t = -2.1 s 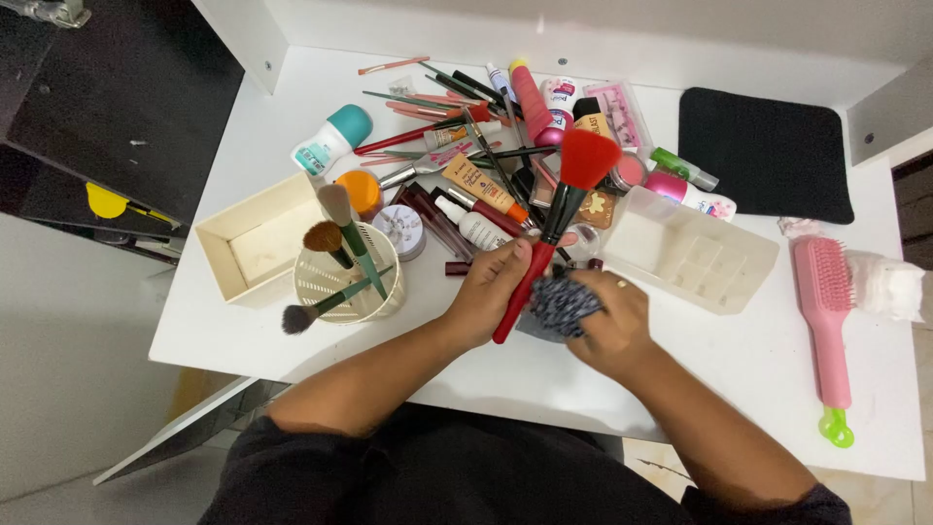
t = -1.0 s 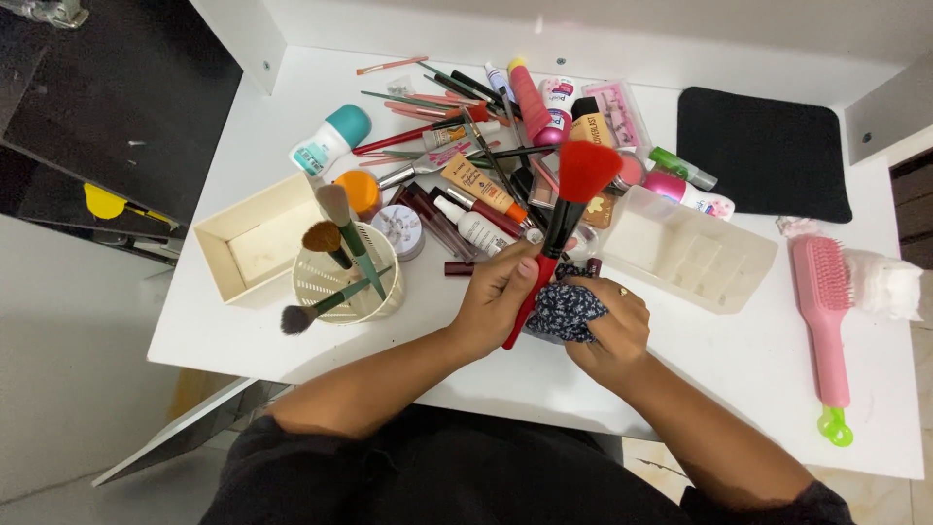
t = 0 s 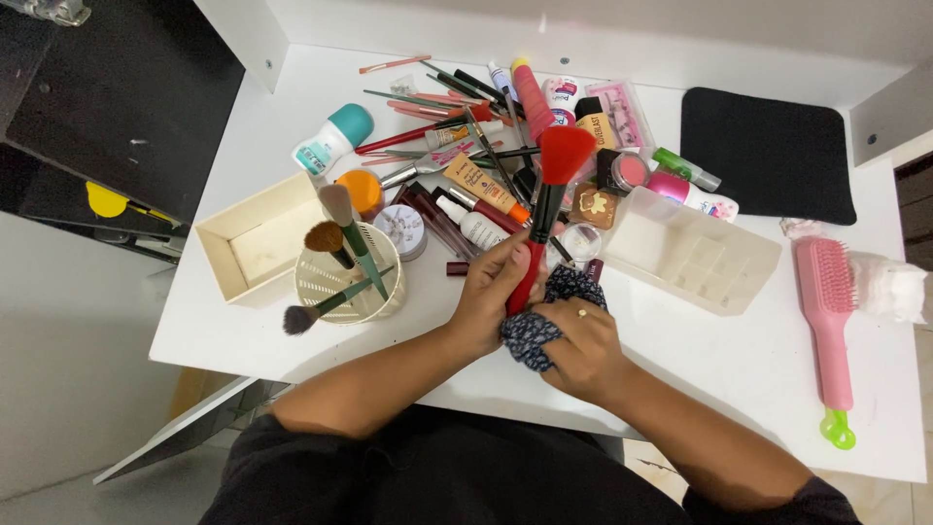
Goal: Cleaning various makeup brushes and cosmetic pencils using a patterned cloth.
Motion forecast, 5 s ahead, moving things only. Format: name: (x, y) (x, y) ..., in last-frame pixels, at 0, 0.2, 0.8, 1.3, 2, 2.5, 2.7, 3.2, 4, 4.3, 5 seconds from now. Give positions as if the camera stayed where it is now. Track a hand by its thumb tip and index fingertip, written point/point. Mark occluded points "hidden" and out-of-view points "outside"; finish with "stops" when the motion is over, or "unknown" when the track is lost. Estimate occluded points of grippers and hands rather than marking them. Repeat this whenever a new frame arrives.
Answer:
large red powder brush: (542, 225) (548, 230) (547, 226) (548, 228) (571, 244) (600, 296) (586, 318) (513, 322) (333, 238) (335, 250) (340, 228)
navy floral patterned cloth: (547, 321) (556, 310) (554, 316) (549, 317) (592, 275) (617, 305) (628, 302) (569, 332) (371, 276) (374, 279) (592, 205)
left hand: (521, 247)/(557, 229) (530, 252)/(560, 228) (528, 255)/(555, 227) (525, 257)/(552, 235) (554, 266)/(569, 252) (577, 312)/(604, 277) (571, 342)/(593, 303) (490, 367)/(498, 317) (305, 288)/(293, 261) (314, 277)/(289, 252) (471, 279)/(479, 246)
right hand: (538, 346)/(547, 338) (555, 320)/(554, 303) (547, 335)/(544, 319) (538, 336)/(544, 329) (553, 301)/(586, 260) (685, 261)/(638, 255) (691, 250)/(641, 261) (586, 340)/(567, 294) (342, 270)/(343, 242) (351, 268)/(357, 245) (587, 167)/(594, 139)

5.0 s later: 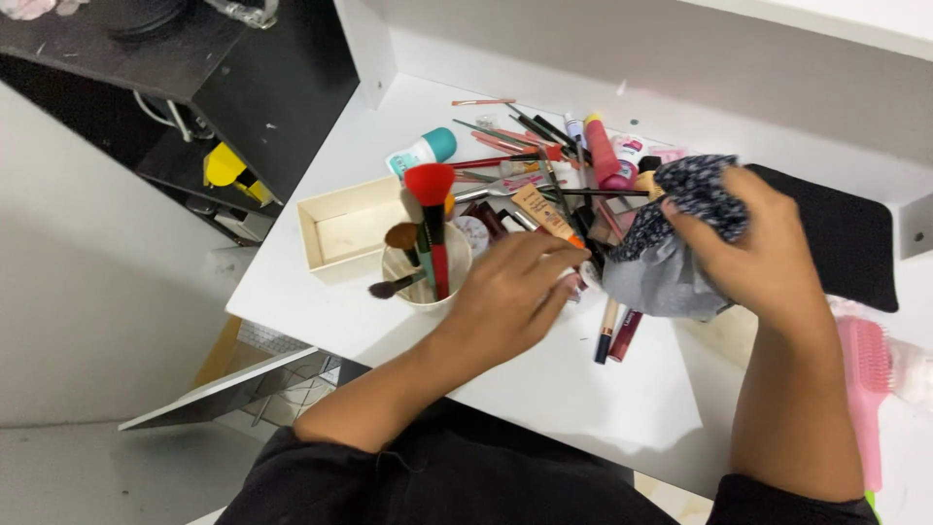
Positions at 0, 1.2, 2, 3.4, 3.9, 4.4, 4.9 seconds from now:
smaller red angled brush: (520, 157) (531, 181) (565, 153) (580, 300) (619, 321) (663, 312) (638, 314)
navy floral patterned cloth: (675, 241) (673, 273) (669, 265) (723, 304) (641, 323) (697, 296) (646, 312)
left hand: (567, 284)/(581, 256) (546, 183)/(533, 165) (586, 165)/(585, 141) (579, 309)/(604, 299) (607, 330)/(610, 328) (621, 346)/(613, 331) (583, 350)/(604, 358)
right hand: (676, 208)/(685, 187) (642, 246)/(643, 213) (647, 254)/(663, 233) (799, 282)/(751, 254) (634, 320)/(634, 306) (739, 272)/(707, 267) (666, 300)/(626, 301)

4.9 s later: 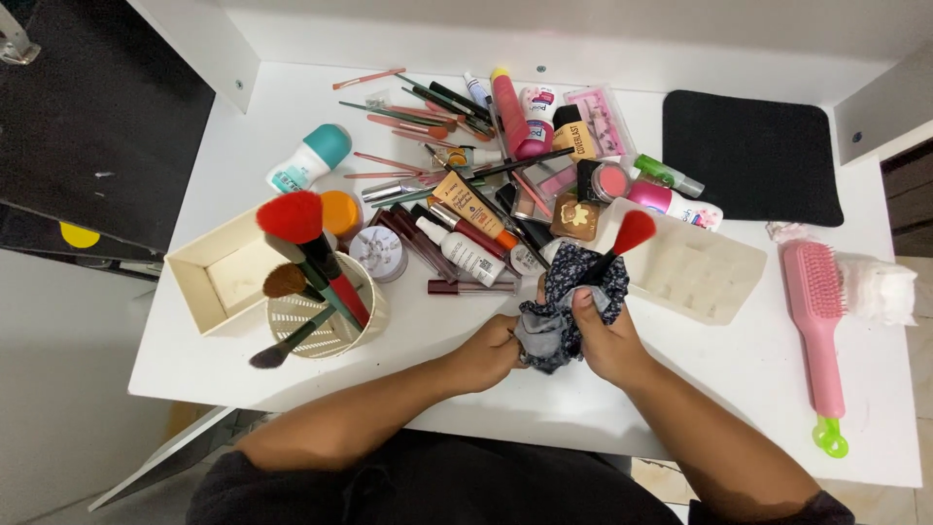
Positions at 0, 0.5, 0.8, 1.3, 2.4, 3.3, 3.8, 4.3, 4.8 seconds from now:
smaller red angled brush: (586, 280) (611, 285) (606, 291) (579, 272) (450, 262) (530, 260) (568, 294) (555, 290) (551, 300)
navy floral patterned cloth: (570, 305) (631, 280) (635, 282) (565, 308) (543, 339) (608, 282) (587, 299) (599, 291) (603, 299)
left hand: (526, 342)/(548, 346) (539, 339)/(558, 346) (542, 342)/(559, 336) (528, 351)/(551, 353) (465, 270)/(459, 250) (500, 287)/(533, 278) (531, 315)/(546, 306) (532, 315)/(534, 290) (530, 316)/(536, 293)
right hand: (587, 291)/(550, 293) (660, 252)/(645, 237) (686, 252)/(666, 225) (587, 284)/(552, 286) (510, 329)/(519, 330) (655, 327)/(630, 306) (608, 286)/(608, 258) (614, 282)/(619, 262) (608, 286)/(612, 277)

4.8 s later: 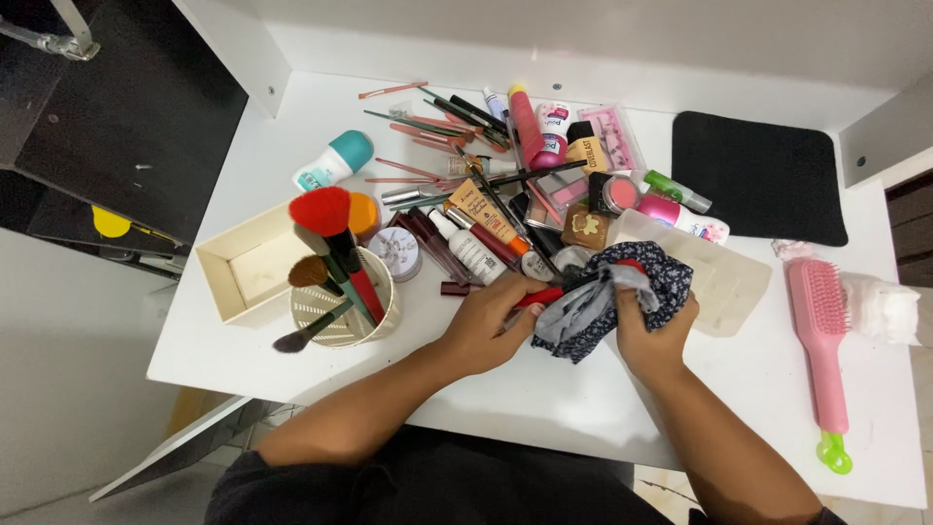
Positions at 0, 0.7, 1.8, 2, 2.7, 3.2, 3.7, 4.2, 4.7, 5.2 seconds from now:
smaller red angled brush: (560, 293) (569, 300) (605, 282) (644, 280) (609, 272) (612, 311) (597, 276) (550, 270) (491, 262) (486, 232)
navy floral patterned cloth: (609, 298) (602, 303) (627, 296) (652, 290) (582, 314) (631, 302) (568, 332) (563, 337) (534, 353) (529, 351)
left hand: (539, 308)/(545, 287) (539, 314)/(549, 312) (546, 319)/(553, 301) (557, 326)/(550, 318) (547, 341)/(534, 336) (566, 376)/(541, 358) (541, 363)/(530, 340) (513, 291)/(540, 260) (498, 278)/(509, 269) (477, 248)/(509, 239)
right hand: (614, 285)/(619, 276) (602, 299)/(606, 256) (695, 257)/(666, 240) (690, 255)/(669, 240) (588, 308)/(572, 301) (648, 280)/(623, 272) (579, 328)/(560, 322) (571, 323)/(554, 314) (536, 345)/(510, 338) (520, 339)/(506, 338)

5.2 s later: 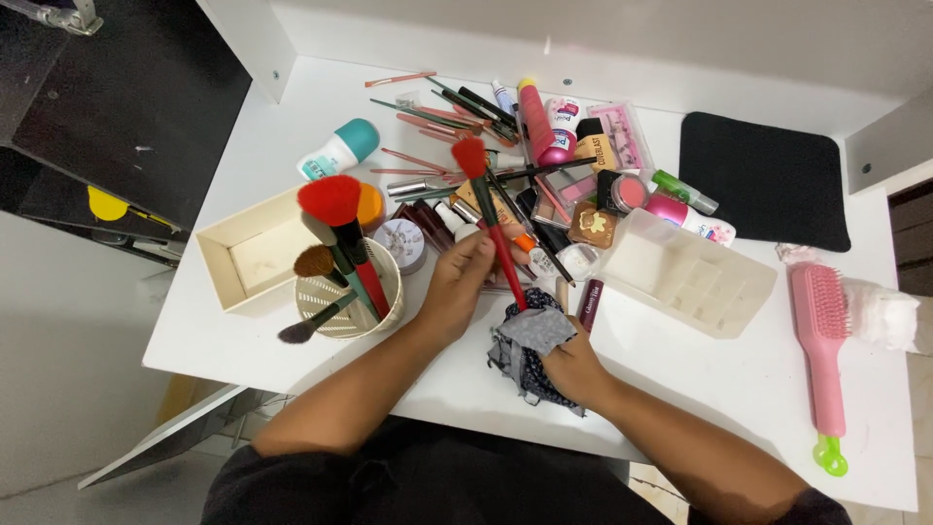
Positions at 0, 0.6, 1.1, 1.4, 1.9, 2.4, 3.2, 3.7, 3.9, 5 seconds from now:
smaller red angled brush: (493, 225) (491, 214) (565, 294) (567, 295) (561, 294) (562, 288) (563, 299) (559, 300) (560, 300) (568, 296)
navy floral patterned cloth: (532, 346) (569, 307) (624, 292) (624, 299) (626, 298) (633, 296) (626, 308) (629, 310) (625, 311) (622, 303)
left hand: (484, 240)/(515, 232) (492, 242)/(510, 219) (546, 303)/(568, 288) (544, 295)/(573, 285) (537, 291)/(551, 292) (548, 304)/(551, 283) (543, 314)/(549, 292) (543, 315)/(547, 292) (543, 314)/(547, 293) (546, 312)/(554, 287)
right hand: (523, 334)/(508, 333) (571, 302)/(552, 294) (617, 311)/(625, 269) (629, 308)/(633, 276) (629, 349)/(632, 321) (616, 402)/(616, 376) (630, 315)/(625, 297) (634, 309)/(628, 297) (629, 311)/(625, 296) (622, 296)/(627, 279)

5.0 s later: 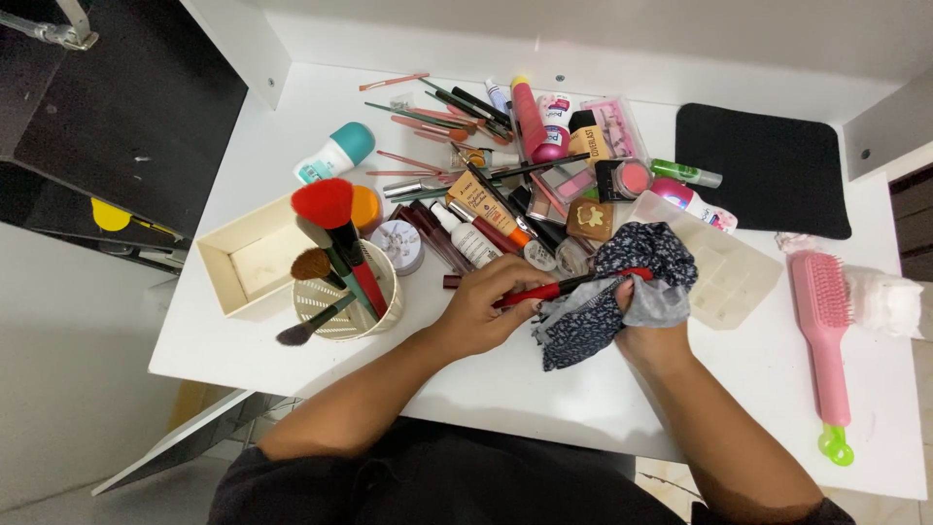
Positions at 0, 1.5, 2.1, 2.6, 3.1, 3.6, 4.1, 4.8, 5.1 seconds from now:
smaller red angled brush: (561, 287) (619, 275) (570, 263) (519, 257) (497, 245) (487, 245) (493, 245) (402, 320) (282, 276)
navy floral patterned cloth: (617, 295) (602, 303) (572, 313) (549, 334) (538, 348) (533, 353) (540, 354) (487, 327) (394, 297)
left hand: (539, 304)/(547, 279) (536, 320)/(563, 295) (531, 322)/(541, 269) (521, 278)/(531, 266) (496, 267)/(515, 262) (498, 269)/(493, 252) (488, 257)/(512, 251) (412, 338)/(393, 292) (297, 294)/(260, 260)
right hand: (616, 287)/(621, 271) (613, 291)/(601, 286) (568, 300)/(560, 282) (548, 319)/(534, 307) (527, 332)/(519, 326) (519, 336)/(510, 326) (542, 298)/(530, 283) (464, 322)/(455, 287) (393, 301)/(359, 249)

